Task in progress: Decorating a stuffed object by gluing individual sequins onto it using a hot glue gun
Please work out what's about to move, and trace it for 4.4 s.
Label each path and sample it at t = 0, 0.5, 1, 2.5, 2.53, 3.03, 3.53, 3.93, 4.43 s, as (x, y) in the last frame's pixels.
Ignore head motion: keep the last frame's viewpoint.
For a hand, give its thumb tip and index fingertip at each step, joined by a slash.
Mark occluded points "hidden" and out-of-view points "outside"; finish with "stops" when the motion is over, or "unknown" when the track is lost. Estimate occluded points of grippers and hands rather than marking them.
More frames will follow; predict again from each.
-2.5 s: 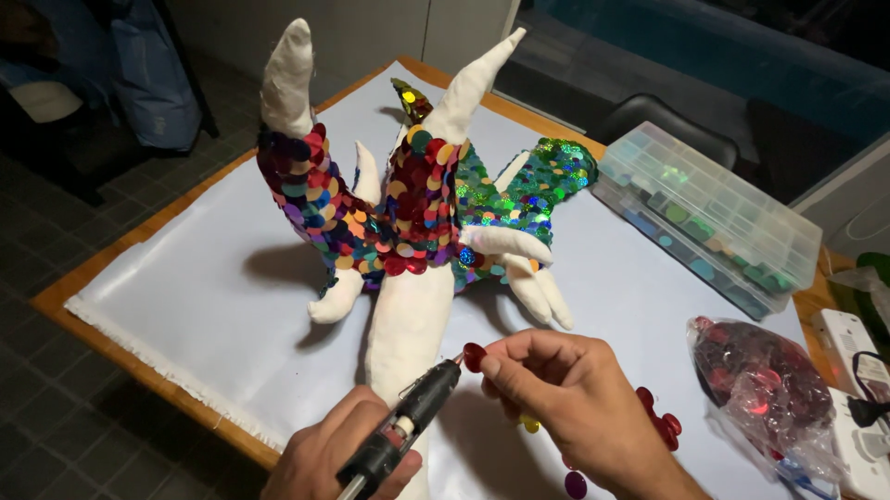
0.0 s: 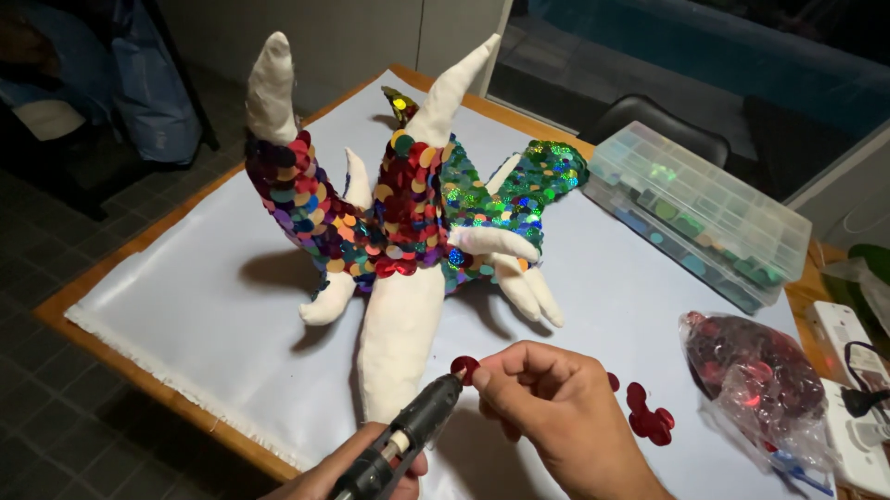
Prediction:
black hot glue gun: hidden hidden hidden (410, 433) (411, 433) (396, 420) (385, 426) (395, 432) (389, 435)
red sequin: (464, 369) (464, 368) (461, 369) (427, 272) (428, 272) (433, 276) hidden hidden hidden
right hand: (477, 374)/(474, 392) (477, 371)/(472, 387) (475, 368)/(472, 384) (425, 279)/(436, 283) (427, 281)/(436, 282) (469, 326)/(435, 279) (625, 403)/(611, 400) (590, 446)/(580, 412) (581, 404)/(577, 412)

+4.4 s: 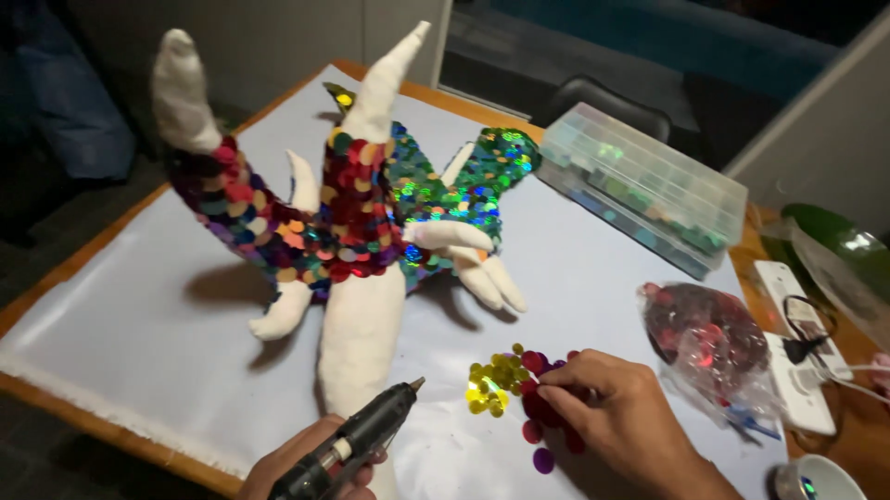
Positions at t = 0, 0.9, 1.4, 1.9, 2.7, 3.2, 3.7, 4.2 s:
black hot glue gun: (350, 444) (349, 439) (358, 438) (361, 439) (334, 434) (336, 430) (342, 427) (335, 434)
purple sequin: (540, 382) (420, 350) (418, 360) (421, 357) (393, 273) (387, 275) (392, 269) hidden
left hand: (361, 476)/(381, 451) (376, 469)/(379, 448) (396, 467)/(368, 459) (395, 470)/(369, 457) (354, 461)/(370, 426) (358, 451)/(369, 427) (360, 452)/(372, 430) (356, 461)/(367, 434)
right hand: (540, 388)/(537, 396) (430, 351)/(426, 360) (431, 355)/(426, 370) (433, 350)/(432, 369) (391, 278)/(400, 287) (387, 286)/(388, 272) (399, 297)/(391, 271) (517, 319)/(501, 276)

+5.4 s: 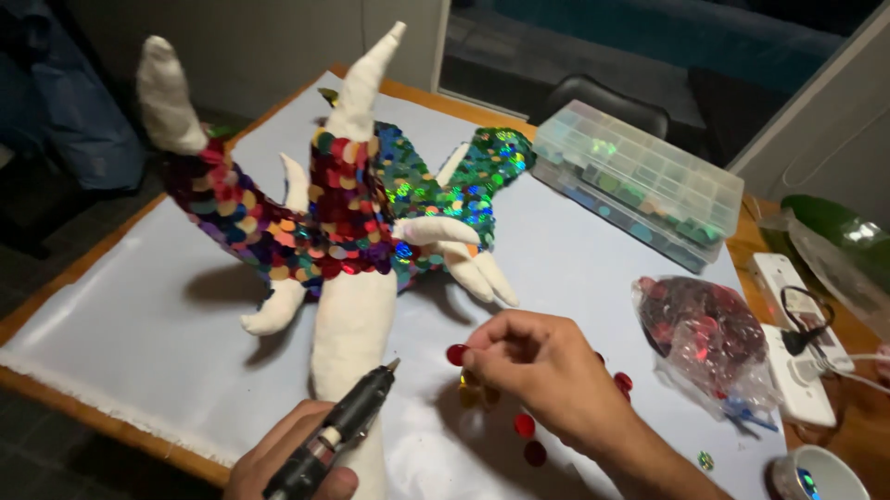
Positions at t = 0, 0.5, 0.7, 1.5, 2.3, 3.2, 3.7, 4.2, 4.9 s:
black hot glue gun: (335, 431) (338, 429) (340, 435) (353, 439) (353, 442) (355, 437) (341, 446) (340, 444) (343, 438)
red sequin: (458, 354) (422, 348) (422, 371) (412, 366) (411, 367) (414, 365) (405, 288) (392, 280) (393, 277)
left hand: (357, 458)/(364, 435) (357, 457)/(368, 428) (354, 465)/(362, 433) (375, 475)/(367, 453) (375, 473)/(354, 472) (377, 466)/(356, 469) (362, 469)/(378, 421) (345, 481)/(371, 431) (351, 471)/(373, 420)
right hand: (463, 357)/(466, 365) (430, 342)/(424, 334) (423, 365)/(416, 367) (423, 363)/(417, 379) (420, 363)/(415, 378) (423, 361)/(422, 376) (409, 298)/(406, 300) (391, 282)/(395, 287) (420, 302)/(403, 271)

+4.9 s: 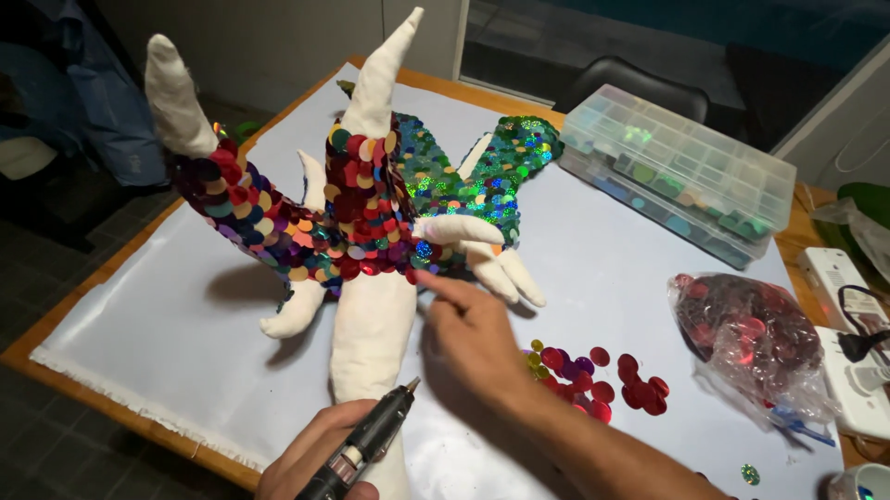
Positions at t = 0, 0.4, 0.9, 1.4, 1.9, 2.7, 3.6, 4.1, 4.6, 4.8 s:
black hot glue gun: (362, 444) (348, 440) (350, 446) (351, 452) (352, 449) (407, 454) stops
red sequin: hidden hidden hidden (550, 357) (513, 364) (480, 386) (471, 389) (471, 391) (471, 389) (476, 384)
left hand: (370, 480)/(393, 425) (362, 466)/(375, 412) unknown
right hand: (439, 302)/(422, 270) (548, 337)/(529, 333) (570, 384)/(560, 379) (564, 368)/(561, 367) (520, 363)/(520, 373) (485, 384)/(490, 394) (477, 393)/(475, 397) (478, 392)/(478, 404) (479, 391)/(478, 401) (484, 386)/(484, 397)

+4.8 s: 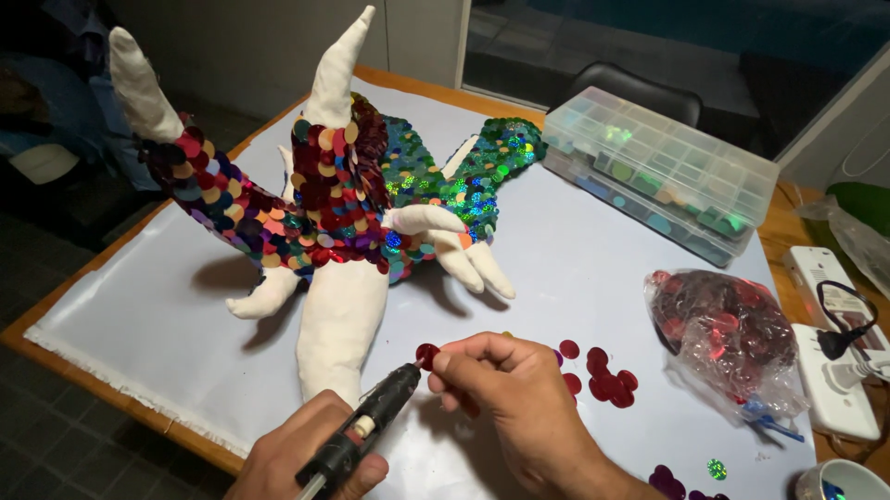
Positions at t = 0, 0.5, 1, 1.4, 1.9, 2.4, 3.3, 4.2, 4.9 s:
black hot glue gun: (363, 426) (366, 426) (374, 428) (373, 434) (374, 429) (375, 430) (369, 439) (378, 438) (377, 423)
red sequin: (428, 357) (434, 350) (431, 356) (434, 351) (429, 357) (428, 357) (438, 343) (460, 327) (442, 443)
left hand: (383, 450)/(355, 458) (388, 452)/(371, 443) (394, 450)/(345, 465) (391, 451)/(349, 465) (395, 449)/(342, 464) (392, 447)/(353, 459) (365, 471)/(374, 439) outside/(397, 438) outside/(387, 423)
right hand: (436, 359)/(435, 369) (444, 355)/(442, 360) (443, 359)/(440, 365) (445, 356)/(441, 360) (440, 357)/(440, 369) (438, 358)/(438, 372) (448, 350)/(446, 360) (471, 331)/(465, 337) (466, 441)/(465, 442)

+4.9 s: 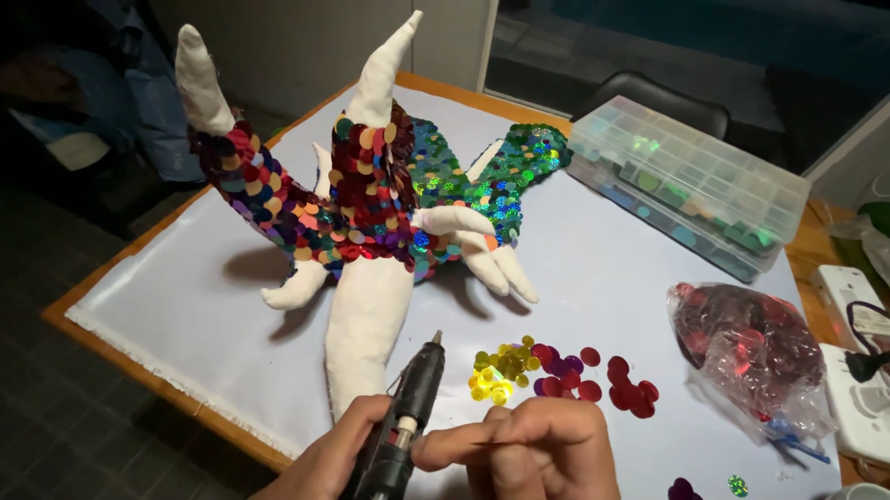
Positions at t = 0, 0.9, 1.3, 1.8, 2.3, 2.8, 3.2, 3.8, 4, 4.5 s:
black hot glue gun: (405, 421) (395, 422) (397, 413) (403, 414) (406, 416) (408, 423) (351, 417) (342, 411) (342, 409) (330, 406)
red sequin: (487, 444) (483, 337) (462, 353) (458, 357) (464, 352) (477, 341) (446, 294) (424, 272) (422, 270) (420, 266)
left hand: outside/(413, 421) (396, 494)/(410, 417) (412, 447)/(407, 412) (417, 446)/(404, 433) (422, 442)/(396, 446) (414, 448)/(401, 445) (362, 423)/(380, 443) (336, 391)/(339, 409) (347, 396)/(339, 417) (352, 422)/(342, 410)
right hand: (512, 444)/(508, 445) (495, 341)/(490, 347) (473, 355)/(466, 363) (469, 358)/(465, 368) (475, 355)/(468, 363) (488, 344)/(479, 351) (452, 304)/(450, 306) (427, 277)/(429, 281) (425, 278)/(423, 273) (429, 274)/(421, 265)

